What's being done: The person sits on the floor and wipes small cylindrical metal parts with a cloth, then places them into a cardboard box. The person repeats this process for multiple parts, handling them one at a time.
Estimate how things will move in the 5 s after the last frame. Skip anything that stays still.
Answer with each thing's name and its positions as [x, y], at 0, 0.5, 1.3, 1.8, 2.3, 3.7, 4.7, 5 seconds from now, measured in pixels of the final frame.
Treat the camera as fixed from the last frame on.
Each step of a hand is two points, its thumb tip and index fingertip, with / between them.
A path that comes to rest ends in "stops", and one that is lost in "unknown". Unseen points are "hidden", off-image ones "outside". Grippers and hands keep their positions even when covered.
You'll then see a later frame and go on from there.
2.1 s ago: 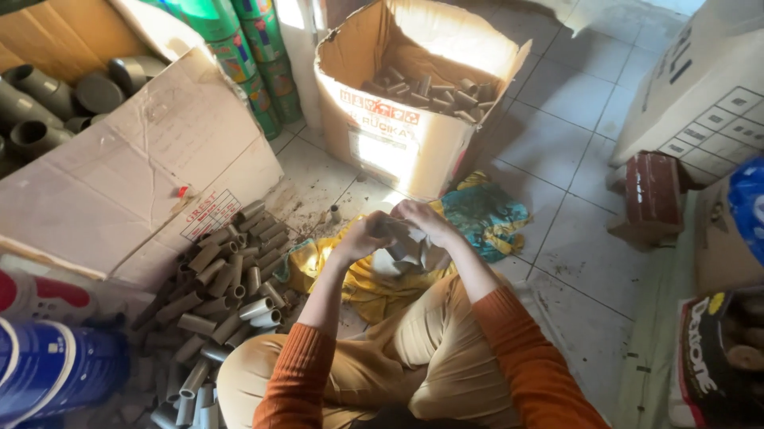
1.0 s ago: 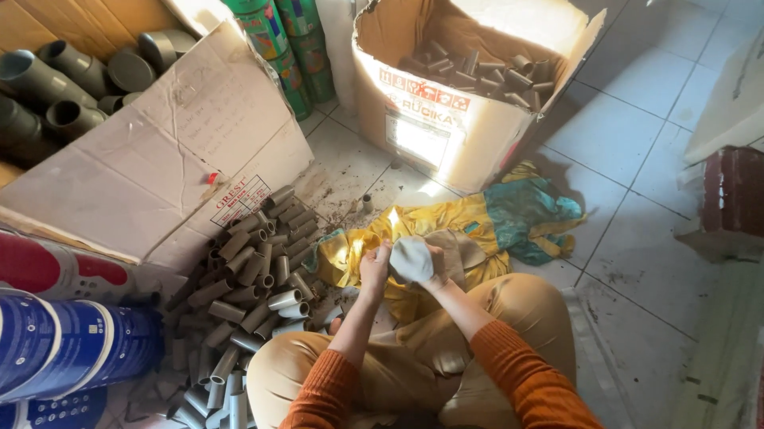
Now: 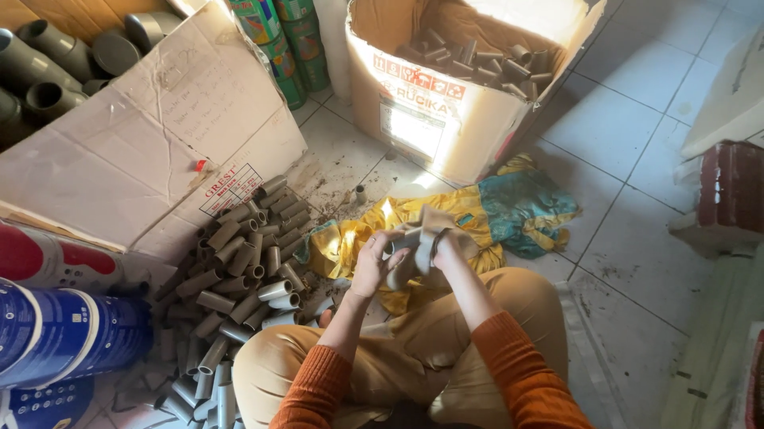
grey-beige wiping cloth: [427, 242] [425, 239] [427, 244] [409, 243] [424, 241] [402, 279] [396, 266] [393, 267]
short grey pipe coupling: [402, 243] [400, 249] [405, 241] [387, 243] [393, 231] [373, 238] [366, 233] [371, 237]
left hand: [410, 252]/[403, 235] [406, 253]/[409, 240] [405, 244]/[401, 230] [390, 242]/[385, 232] [391, 241]/[376, 224] [376, 231]/[366, 222] [368, 228]/[356, 221] [378, 234]/[366, 215]
right hand: [409, 242]/[415, 232] [428, 221]/[420, 220] [424, 206]/[420, 210] [397, 239]/[396, 234] [443, 204]/[429, 207] [392, 265]/[390, 259] [389, 257]/[390, 248] [391, 267]/[398, 263]

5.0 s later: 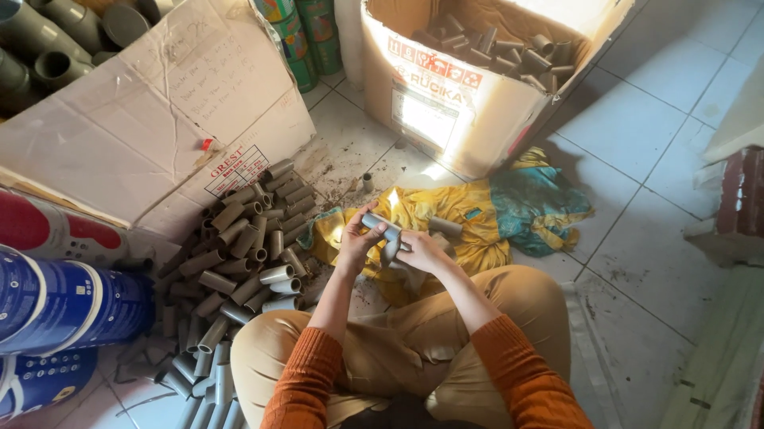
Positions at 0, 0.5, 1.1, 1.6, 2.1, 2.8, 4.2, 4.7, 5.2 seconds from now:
grey-beige wiping cloth: [400, 256] [403, 247] [497, 237] [497, 237] [497, 237] [497, 237] [497, 237] [435, 236] [457, 248]
short grey pipe coupling: [377, 225] [379, 221] [400, 227] [525, 57] hidden hidden hidden hidden hidden
short grey pipe coupling: [445, 226] [445, 226] hidden hidden hidden [404, 230] [387, 223] [352, 226] [395, 238]
left hand: [385, 223]/[374, 203] [371, 213]/[370, 220] [392, 224]/[388, 218] [387, 222]/[386, 217] [392, 224]/[388, 218] [412, 247]/[403, 230] [385, 224]/[373, 207] [348, 216]/[345, 225] [399, 248]/[391, 227]
right hand: [396, 256]/[403, 253] [398, 236]/[403, 234] [407, 233]/[408, 211] [517, 80]/[523, 55] [452, 210]/[443, 200] [413, 221]/[417, 210] [403, 251]/[398, 246] [404, 248]/[392, 240] [404, 257]/[394, 237]

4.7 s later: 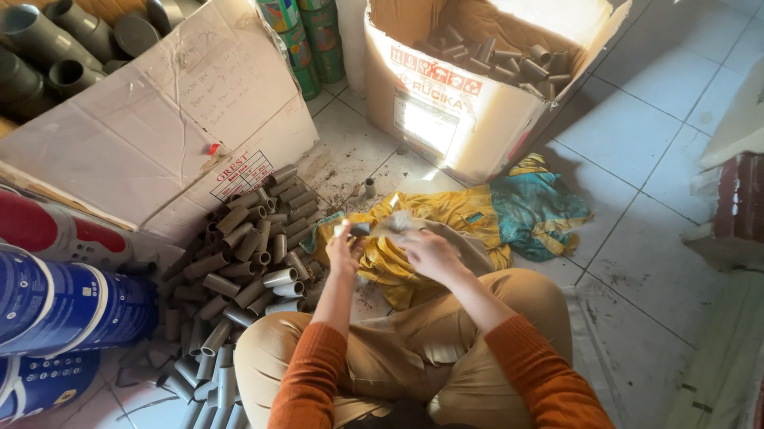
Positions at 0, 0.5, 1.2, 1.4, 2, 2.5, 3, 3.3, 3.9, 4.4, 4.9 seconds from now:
grey-beige wiping cloth: [439, 238] [460, 251] [460, 251] [460, 251] [457, 257] [442, 253] [438, 256] [427, 257] [426, 256] [431, 251] [412, 238]
short grey pipe coupling: [356, 230] [399, 241] [393, 224] [382, 230] [387, 239] [398, 237] [397, 237] [388, 246] [396, 241] [396, 243] hidden
left hand: [352, 221]/[348, 230] [403, 251]/[395, 230] [390, 226]/[386, 210] [373, 223]/[371, 224] [388, 239]/[383, 236] [411, 240]/[395, 230] [403, 248]/[394, 234] [398, 239]/[396, 236] [410, 239]/[402, 226] [409, 249]/[414, 230] [397, 229]/[396, 224]
right hand: [407, 252]/[396, 243] [408, 260]/[399, 240] [406, 270]/[398, 265] [413, 266]/[400, 257] [397, 247]/[389, 229] [411, 225]/[413, 226] [416, 226]/[412, 226] [403, 238]/[403, 230] [415, 226]/[420, 226] [433, 210]/[432, 215] [425, 216]/[413, 201]

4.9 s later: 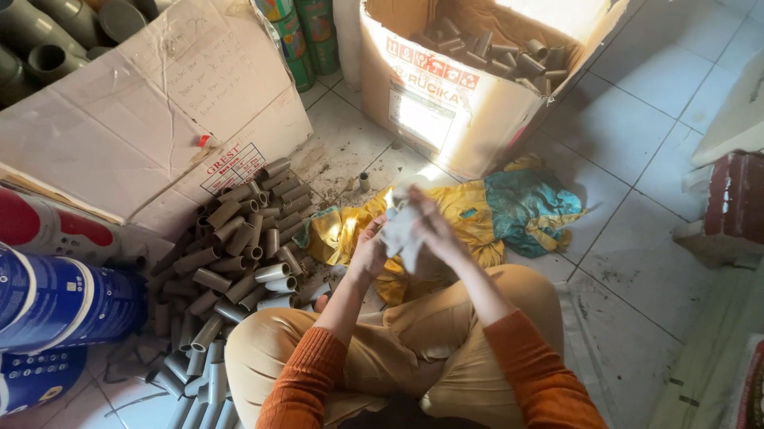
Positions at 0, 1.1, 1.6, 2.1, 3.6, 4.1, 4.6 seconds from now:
grey-beige wiping cloth: [406, 234] [412, 244] [426, 255] [427, 256] [481, 223] stops
short grey pipe coupling: hidden [387, 238] [402, 237] [403, 239] [511, 77] hidden hidden
short grey pipe coupling: hidden hidden hidden hidden [440, 254] [440, 254] [401, 228]
left hand: [391, 224]/[390, 219] [391, 225]/[391, 228] [416, 251]/[400, 226] [411, 248]/[417, 231] [369, 217]/[366, 214] [378, 222]/[376, 218] [410, 250]/[398, 226]
right hand: [419, 211]/[407, 196] [394, 237]/[383, 221] [414, 214]/[413, 221] [409, 220]/[414, 229] [508, 97]/[520, 72] [422, 235]/[413, 231] [402, 226]/[404, 219]

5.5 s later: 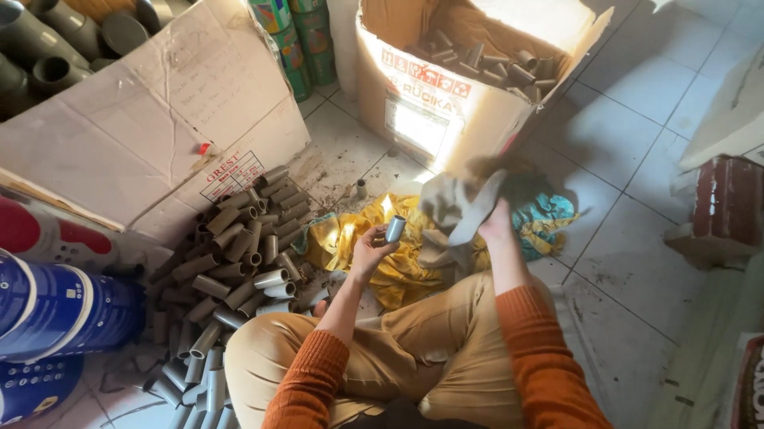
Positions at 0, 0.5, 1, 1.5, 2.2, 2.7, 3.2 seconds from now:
grey-beige wiping cloth: [456, 214] [399, 239] [406, 252] [402, 239] [399, 247] [405, 238] [398, 249]
short grey pipe coupling: [395, 229] [373, 230] [386, 230] [384, 235] [363, 222] [376, 224] [372, 228]
left hand: [400, 247]/[390, 229] [379, 230]/[373, 219] [389, 241]/[382, 217] [371, 223]/[376, 235] [367, 223]/[370, 226] [365, 224]/[362, 216] [371, 224]/[363, 210]
right hand: [489, 177]/[480, 172] [416, 257]/[408, 256] [400, 257]/[398, 252] [405, 244]/[404, 243] [401, 250]/[394, 243] [399, 242]/[395, 240] [385, 253]/[388, 256]

